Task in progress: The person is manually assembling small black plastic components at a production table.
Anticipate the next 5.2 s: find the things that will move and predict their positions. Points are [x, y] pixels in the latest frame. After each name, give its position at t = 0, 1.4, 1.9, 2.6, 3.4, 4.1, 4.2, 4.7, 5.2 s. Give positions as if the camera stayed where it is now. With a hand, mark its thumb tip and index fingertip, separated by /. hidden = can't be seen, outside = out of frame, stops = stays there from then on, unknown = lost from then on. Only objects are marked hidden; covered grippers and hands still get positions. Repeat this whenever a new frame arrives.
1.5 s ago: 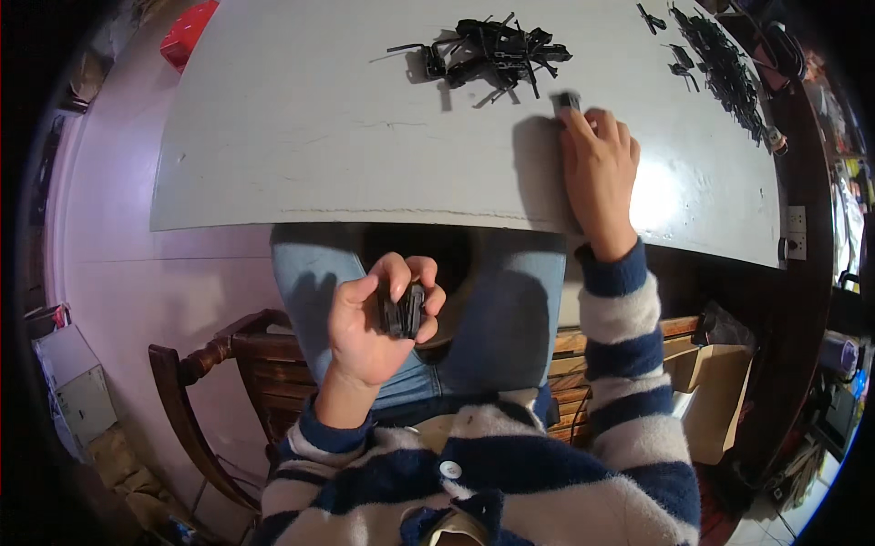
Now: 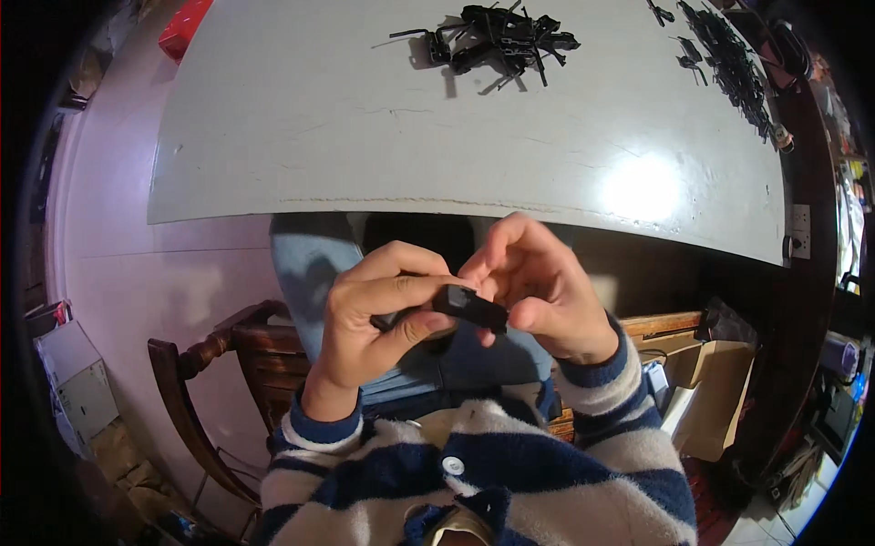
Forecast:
bunch of black plastic parts: [388, 319] [383, 288] [365, 299] [382, 330] [381, 354] hidden hidden hidden hidden
black plastic component: [437, 48] [406, 185] [437, 299] [454, 316] [454, 369] hidden hidden hidden hidden
black plastic component: hidden [468, 56] [468, 56] [468, 56] [468, 56] [468, 56] [467, 59] [422, 266] [429, 303]
left hand: [458, 326]/[458, 289] [380, 241]/[414, 221] [428, 308]/[428, 273] [458, 341]/[456, 290] [445, 393]/[445, 354] [441, 304]/[436, 260] [436, 304]/[434, 264] [407, 272]/[389, 246] [426, 323]/[405, 295]
right hand: [524, 313]/[501, 253] [419, 197]/[408, 137] [484, 322]/[461, 253] [475, 280]/[461, 281] [475, 381]/[444, 386] [480, 113]/[472, 86] [491, 62]/[481, 42] [446, 315]/[434, 247] [442, 330]/[452, 298]

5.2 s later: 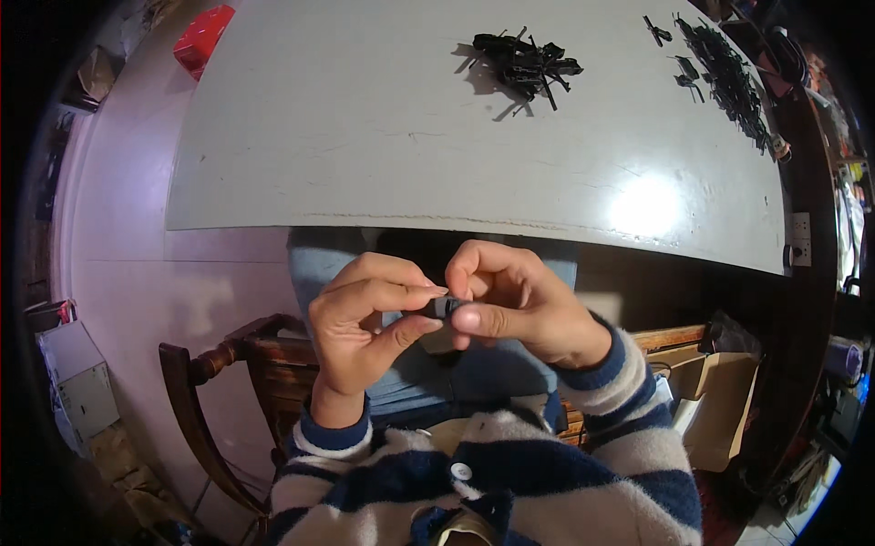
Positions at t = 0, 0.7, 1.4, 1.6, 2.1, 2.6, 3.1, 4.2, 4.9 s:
black plastic component: [448, 308] [457, 321] [450, 325] [412, 326] hidden hidden hidden hidden hidden
black plastic component: hidden hidden hidden hidden hidden [458, 208] [469, 299] [478, 314] [459, 376]
left hand: [444, 329]/[424, 303] [464, 346]/[430, 310] [446, 341]/[431, 313] [393, 319]/[410, 315] [416, 275]/[417, 287] [451, 222]/[443, 176] [450, 307]/[427, 279] [479, 355]/[456, 304] [469, 395]/[469, 357]
right hand: [458, 335]/[467, 306] [486, 293]/[458, 291] [482, 246]/[472, 216] [537, 88]/[537, 66] [532, 105]/[539, 92] [470, 236]/[477, 217] [563, 306]/[462, 288] [554, 290]/[480, 298] [477, 398]/[471, 380]

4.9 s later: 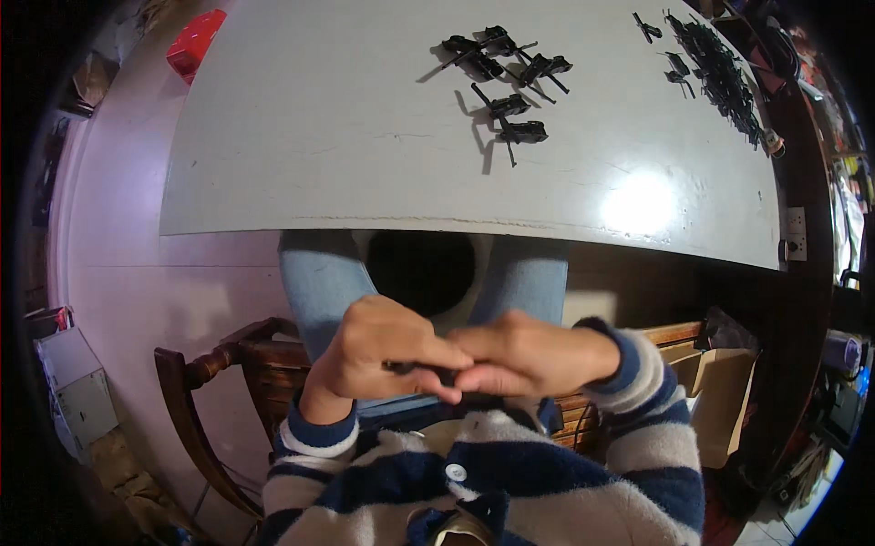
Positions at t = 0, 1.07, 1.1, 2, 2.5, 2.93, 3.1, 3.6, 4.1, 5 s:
black plastic component: [507, 105] [467, 279] [466, 282] [459, 340] [430, 294] hidden hidden hidden hidden hidden
black plastic component: [522, 132] [522, 132] [522, 132] [522, 132] [540, 120] [455, 261] [439, 276] [454, 309] [454, 310] [451, 379]
left hand: [457, 394]/[457, 356] [456, 298]/[453, 261] [458, 301]/[457, 264] [461, 368]/[456, 326] [393, 282]/[408, 268] [435, 264]/[431, 219] [440, 291]/[440, 256] [462, 324]/[457, 281] [463, 328]/[463, 290] [448, 396]/[454, 359]
right hand: [465, 398]/[460, 380] [461, 311]/[469, 269] [460, 311]/[471, 273] [473, 339]/[442, 324] [503, 150]/[520, 137] [479, 250]/[462, 251] [487, 275]/[473, 257] [467, 315]/[479, 293] [466, 310]/[481, 295] [461, 403]/[450, 383]

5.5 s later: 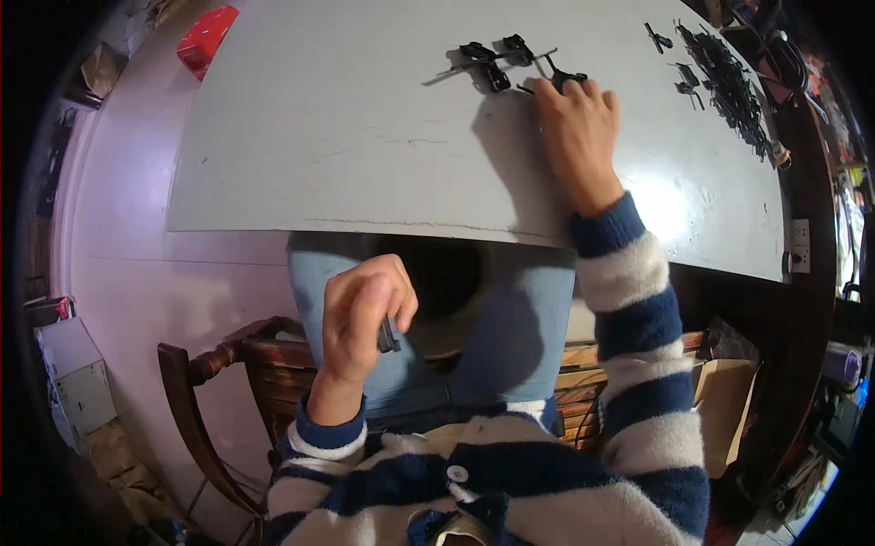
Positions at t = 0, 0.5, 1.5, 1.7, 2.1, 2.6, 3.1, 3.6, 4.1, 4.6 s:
black plastic component: [543, 90] [469, 278] [486, 312] [479, 321] [470, 391] [415, 316] hidden hidden hidden hidden
black plastic component: [570, 79] [570, 79] [570, 79] [570, 79] [570, 79] [572, 80] [497, 271] [496, 308] [486, 317] [469, 356]
left hand: [383, 275]/[388, 314] [469, 300]/[463, 268] [479, 353]/[459, 299] [481, 354]/[457, 313] [461, 417]/[470, 378] [409, 291]/[428, 297] [475, 287]/[474, 259] [486, 325]/[485, 289] [479, 347]/[456, 312] [464, 383]/[460, 342]
right hand: [544, 98]/[540, 85] [500, 296]/[500, 278] [537, 258]/[471, 285] [501, 298]/[475, 297] [479, 415]/[461, 399] [565, 77]/[574, 61] [548, 280]/[514, 280] [502, 298]/[504, 289] [509, 308]/[473, 302] [470, 380]/[451, 358]

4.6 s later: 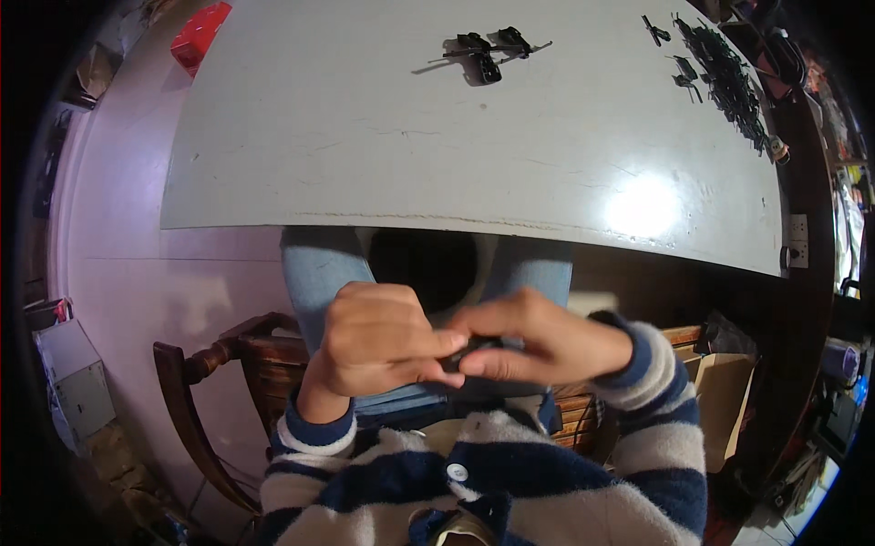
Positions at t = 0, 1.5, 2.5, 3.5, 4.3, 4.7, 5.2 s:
black plastic component: [473, 42] [464, 314] [443, 380] hidden hidden hidden hidden
black plastic component: [488, 68] [488, 68] [488, 68] [424, 270] [449, 312] [449, 324] [437, 371]
left hand: [461, 379]/[456, 338] [471, 331]/[463, 296] [444, 399]/[448, 362] [406, 279]/[422, 243] [456, 318]/[461, 280] [466, 351]/[431, 309] [439, 399]/[436, 349]
right hand: [467, 377]/[447, 354] [479, 300]/[481, 289] [454, 400]/[442, 377] [448, 270]/[446, 249] [473, 292]/[478, 294] [498, 298]/[455, 292] [450, 384]/[444, 373]

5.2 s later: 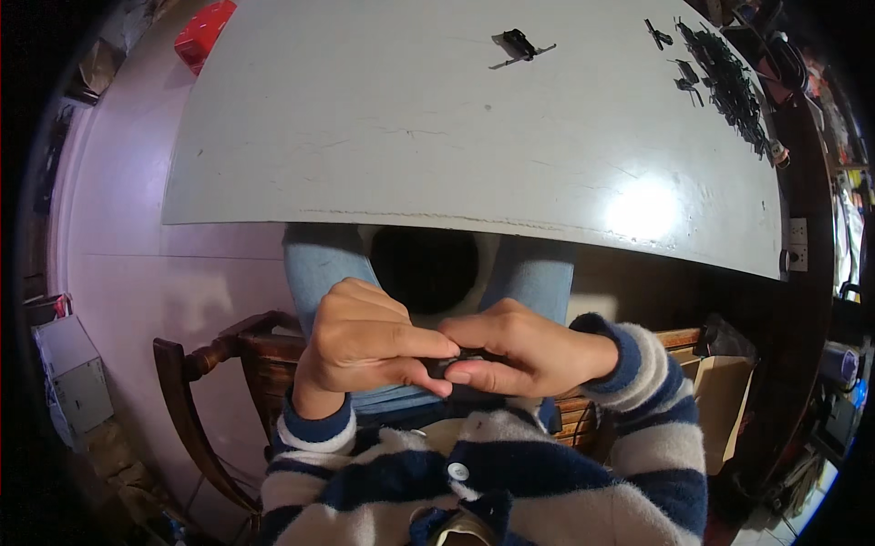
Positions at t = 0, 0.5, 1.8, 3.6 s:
black plastic component: [446, 364] [342, 307] hidden hidden
black plastic component: [518, 44] [514, 59] [447, 310] hidden
left hand: [443, 397]/[441, 347] [350, 277]/[365, 295] [446, 350]/[419, 303] [207, 353]/[202, 314]
right hand: [454, 380]/[448, 371] [522, 83]/[514, 67] [524, 274]/[443, 288] unknown

